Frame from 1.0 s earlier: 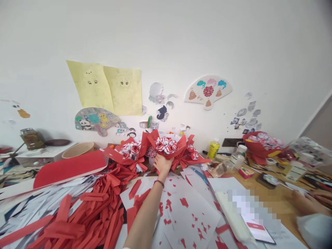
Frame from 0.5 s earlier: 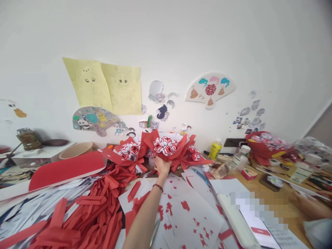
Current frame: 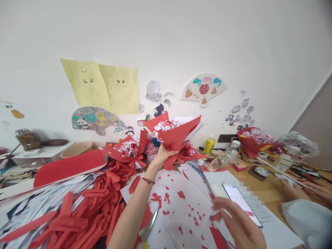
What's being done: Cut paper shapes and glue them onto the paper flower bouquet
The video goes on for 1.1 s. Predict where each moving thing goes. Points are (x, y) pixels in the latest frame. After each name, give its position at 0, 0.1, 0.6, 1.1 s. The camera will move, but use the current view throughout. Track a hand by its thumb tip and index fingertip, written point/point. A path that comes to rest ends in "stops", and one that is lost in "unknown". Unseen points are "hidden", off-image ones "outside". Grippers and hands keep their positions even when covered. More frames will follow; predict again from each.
red and white paper bouquet: (170, 137) (173, 137) (168, 150) (166, 147)
left hand: (178, 151)/(172, 141) (180, 154)/(178, 144) (168, 170)/(173, 159) (165, 169)/(168, 163)

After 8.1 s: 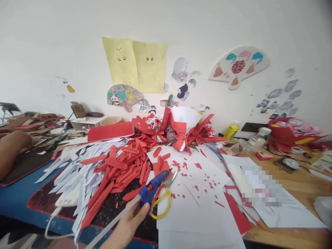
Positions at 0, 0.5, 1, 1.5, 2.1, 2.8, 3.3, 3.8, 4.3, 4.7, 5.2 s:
blue hot glue gun: (152, 189) (149, 186) (152, 191) (153, 189) (152, 197) (154, 196) stops
left hand: (149, 202)/(151, 206) (147, 198)/(149, 209) (148, 202)/(147, 213) (148, 200)/(148, 212) (147, 206)/(155, 208) (148, 205)/(156, 205) (148, 204)/(157, 204) (149, 204)/(150, 216) (149, 204)/(153, 211) (149, 205)/(153, 213) (149, 205)/(156, 210)

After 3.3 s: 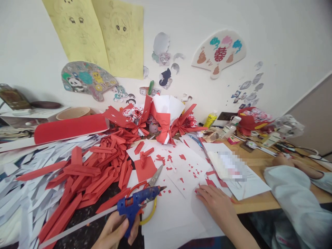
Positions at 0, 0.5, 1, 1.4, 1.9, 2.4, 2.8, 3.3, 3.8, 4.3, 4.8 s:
blue hot glue gun: (136, 203) (137, 202) (137, 202) (137, 201) (137, 203) (137, 203) (137, 203) (137, 203) (138, 204) (118, 193) (119, 191)
left hand: (128, 218)/(140, 212) (130, 218)/(132, 231) (129, 218)/(135, 223) (129, 219)/(135, 225) (130, 219)/(139, 220) (130, 219)/(139, 220) (130, 219)/(138, 219) (130, 219)/(138, 220) (130, 220)/(138, 220) (136, 211)/(128, 211) (134, 207)/(129, 209)
right hand: (200, 192)/(198, 190) (202, 189)/(199, 195) (202, 188)/(199, 190) (200, 191)/(198, 191) (199, 192)/(198, 192) (200, 193)/(200, 192) (200, 193)/(200, 194) (200, 194)/(200, 193) (196, 193)/(198, 195) (138, 213)/(145, 208) (138, 211)/(141, 208)

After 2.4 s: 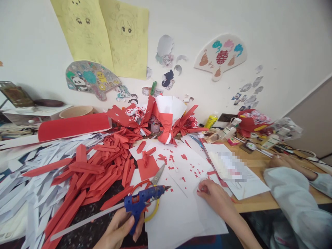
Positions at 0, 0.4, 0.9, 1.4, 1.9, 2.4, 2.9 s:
blue hot glue gun: (142, 200) (141, 200) (141, 200) (142, 200) (123, 190) stops
left hand: (135, 214)/(143, 216) (135, 214)/(142, 215) (135, 215)/(142, 216) (135, 215)/(142, 216) (141, 207)/(133, 208) (139, 204)/(133, 206) (142, 204)/(136, 206)
right hand: (201, 192)/(201, 191) (201, 192)/(201, 193) (202, 193)/(201, 192) (198, 192)/(200, 193) (144, 209)/(150, 204) (143, 207)/(145, 204) (145, 207)/(145, 209)

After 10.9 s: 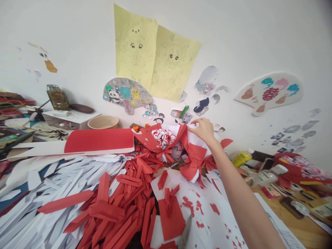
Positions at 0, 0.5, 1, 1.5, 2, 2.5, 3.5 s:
right hand: (190, 127)/(193, 123) (192, 121)/(193, 122) (280, 228)/(268, 214) outside outside outside outside

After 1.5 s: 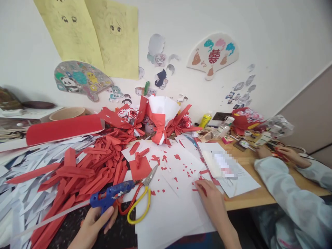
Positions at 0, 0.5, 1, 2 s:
blue hot glue gun: (109, 196) (111, 195) (113, 194) (106, 189)
small red paper cutout: hidden hidden (187, 178) (125, 201)
left hand: (113, 204)/(106, 224) (114, 203)/(108, 226) (119, 202)/(111, 222) (123, 198)/(122, 202)
right hand: (199, 184)/(196, 183) (202, 186)/(196, 189) (188, 179)/(187, 182) (125, 201)/(125, 203)

